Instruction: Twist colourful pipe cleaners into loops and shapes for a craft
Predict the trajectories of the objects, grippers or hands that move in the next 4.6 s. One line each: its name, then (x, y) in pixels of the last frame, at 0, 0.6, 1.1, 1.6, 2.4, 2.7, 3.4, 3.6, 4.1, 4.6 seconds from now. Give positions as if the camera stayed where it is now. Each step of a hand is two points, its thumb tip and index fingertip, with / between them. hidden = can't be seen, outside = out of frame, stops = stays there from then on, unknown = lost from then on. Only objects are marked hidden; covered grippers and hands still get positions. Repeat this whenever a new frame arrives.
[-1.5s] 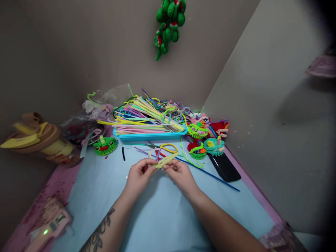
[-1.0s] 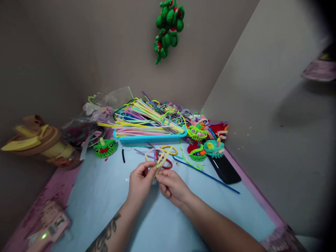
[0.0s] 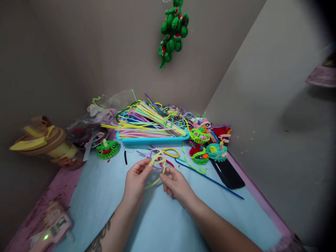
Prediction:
yellow and lilac looped pipe cleaner craft: (157, 161) (157, 162) (161, 166) (162, 165) (163, 168) stops
left hand: (152, 165)/(150, 161) (154, 165)/(151, 162) (161, 170)/(155, 162) (160, 170)/(155, 158) (162, 170)/(155, 160) (161, 170)/(153, 162) (162, 172)/(154, 166) (162, 172)/(154, 166) (161, 171)/(153, 162) (163, 172)/(156, 162)
right hand: (160, 172)/(163, 175) (155, 190)/(160, 198) (168, 175)/(162, 169) (169, 174)/(162, 167) (169, 172)/(164, 170) (170, 173)/(164, 170) (168, 173)/(163, 172) (167, 174)/(163, 173) (165, 173)/(163, 173) (166, 173)/(164, 177)

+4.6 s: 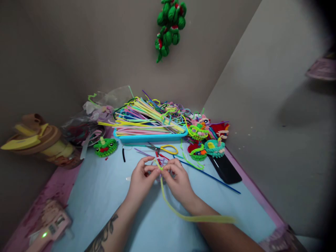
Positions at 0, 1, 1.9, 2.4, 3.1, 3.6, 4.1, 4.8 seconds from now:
yellow and lilac looped pipe cleaner craft: (160, 167) (156, 166) (161, 173) (163, 172) (160, 163) (157, 161) (152, 160) (159, 165)
left hand: (161, 169)/(154, 159) (153, 165)/(152, 162) (160, 173)/(154, 167) (160, 174)/(159, 168) (160, 168)/(151, 163) (154, 164)/(146, 159) (151, 162)/(142, 160) (159, 169)/(150, 162)
right hand: (164, 170)/(162, 174) (163, 179)/(158, 179) (164, 173)/(162, 174) (166, 167)/(165, 167) (166, 166)/(166, 168) (183, 155)/(179, 151) (178, 160)/(176, 160) (174, 159)/(179, 160)

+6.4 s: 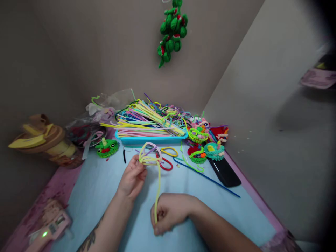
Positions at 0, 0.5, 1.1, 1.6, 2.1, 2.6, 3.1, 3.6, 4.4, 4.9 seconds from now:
yellow and lilac looped pipe cleaner craft: (150, 156) (156, 161) (160, 166) (161, 167) (161, 166) (162, 166) (162, 167) (158, 163) (141, 155) (146, 161)
left hand: (145, 164)/(141, 158) (155, 165)/(147, 164) (160, 170)/(154, 167) (162, 171)/(154, 166) (162, 170)/(154, 166) (161, 170)/(155, 165) (162, 170)/(155, 166) (156, 166)/(148, 160) (142, 159)/(131, 157) (144, 159)/(134, 156)
right hand: (156, 232)/(159, 229) (166, 174)/(163, 171) (168, 172)/(163, 169) (165, 173)/(162, 171) (166, 172)/(162, 171) (165, 170)/(163, 170) (165, 169)/(164, 173) (167, 169)/(163, 170) (158, 214)/(156, 226) (170, 184)/(168, 178)

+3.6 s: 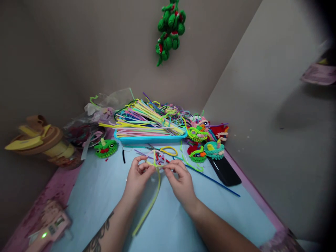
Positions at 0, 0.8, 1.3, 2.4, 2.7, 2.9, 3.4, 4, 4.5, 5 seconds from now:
yellow and lilac looped pipe cleaner craft: (156, 163) (140, 156) (144, 161) (161, 172) (165, 164) (163, 164) (160, 162) (160, 171) (153, 162) (160, 170)
left hand: (155, 166)/(147, 160) (141, 159)/(130, 158) (142, 159)/(132, 157) (160, 172)/(152, 165) (157, 168)/(150, 164) (161, 170)/(152, 162) (157, 167)/(147, 161) (156, 173)/(151, 165) (150, 162)/(141, 159) (158, 171)/(150, 162)
right hand: (166, 169)/(162, 170) (156, 215)/(154, 227) (168, 184)/(166, 178) (161, 169)/(161, 174) (167, 163)/(165, 169) (166, 164)/(164, 170) (170, 163)/(170, 158) (182, 156)/(179, 152) (177, 170)/(172, 168) (166, 167)/(169, 168)

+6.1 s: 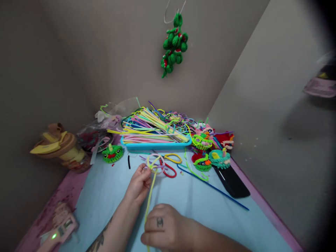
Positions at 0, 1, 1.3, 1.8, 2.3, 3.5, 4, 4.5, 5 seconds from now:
yellow and lilac looped pipe cleaner craft: (154, 165) (165, 172) (164, 171) (161, 169) (158, 168) (151, 164) (156, 168) (164, 173) (164, 176)
left hand: (152, 169)/(146, 167) (166, 175)/(157, 173) (165, 176)/(157, 173) (159, 171)/(153, 167) (156, 170)/(150, 167) (150, 168)/(142, 164) (155, 168)/(146, 166) (163, 175)/(152, 170) (164, 178)/(155, 170)
right hand: (150, 235)/(142, 241) (170, 176)/(168, 175) (170, 177)/(166, 175) (172, 180)/(166, 174) (158, 196)/(152, 188) (172, 189)/(168, 191) (166, 181)/(164, 173) (169, 175)/(169, 179) (167, 176)/(165, 180)

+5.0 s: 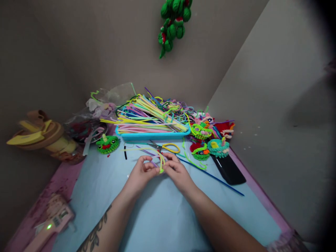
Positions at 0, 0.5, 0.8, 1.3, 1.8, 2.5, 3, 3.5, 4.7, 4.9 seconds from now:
yellow and lilac looped pipe cleaner craft: (161, 167) (164, 161) (162, 161) (161, 163) (158, 163) (152, 160) (153, 163) (157, 166) stops
left hand: (161, 169)/(152, 160) (163, 167)/(153, 158) (162, 166)/(151, 158) (159, 165)/(150, 159) (156, 163)/(149, 158) (150, 160)/(141, 154) (151, 162)/(143, 155) (155, 167)/(148, 159) (157, 167)/(149, 162) (154, 167)/(147, 162)
right hand: (164, 166)/(162, 170) (169, 161)/(166, 166) (167, 163)/(165, 169) (177, 160)/(175, 152) (181, 158)/(177, 156) (173, 174)/(171, 177) (174, 176)/(174, 181) (175, 159)/(177, 161) (175, 162)/(172, 161) (177, 159)/(176, 159)

